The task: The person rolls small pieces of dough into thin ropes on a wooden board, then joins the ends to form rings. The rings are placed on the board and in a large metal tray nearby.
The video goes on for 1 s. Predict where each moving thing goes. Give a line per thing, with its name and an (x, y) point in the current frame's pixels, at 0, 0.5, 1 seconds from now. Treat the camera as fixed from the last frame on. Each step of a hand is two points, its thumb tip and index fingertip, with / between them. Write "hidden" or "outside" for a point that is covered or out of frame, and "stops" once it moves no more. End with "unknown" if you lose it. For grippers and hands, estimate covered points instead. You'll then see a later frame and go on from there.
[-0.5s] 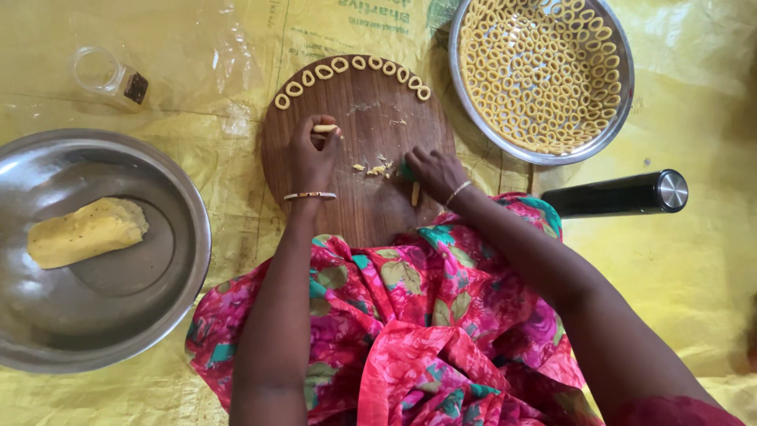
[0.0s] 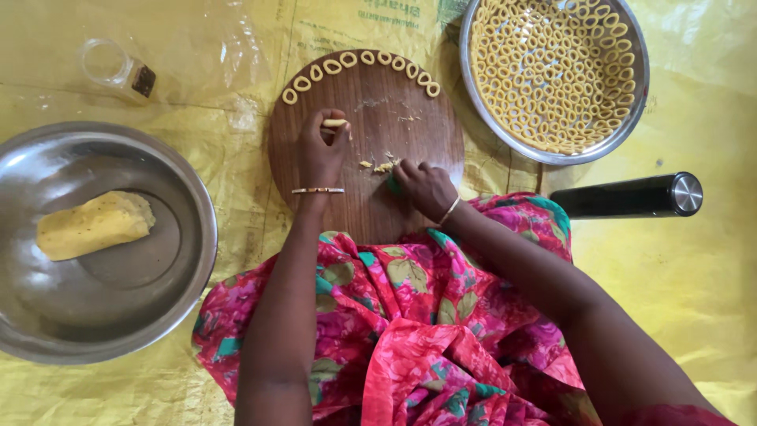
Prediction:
small green scraper: (394, 183) (380, 190) (383, 166)
right hand: (406, 183)/(398, 166) (393, 185)/(384, 169) (393, 164)/(386, 148)

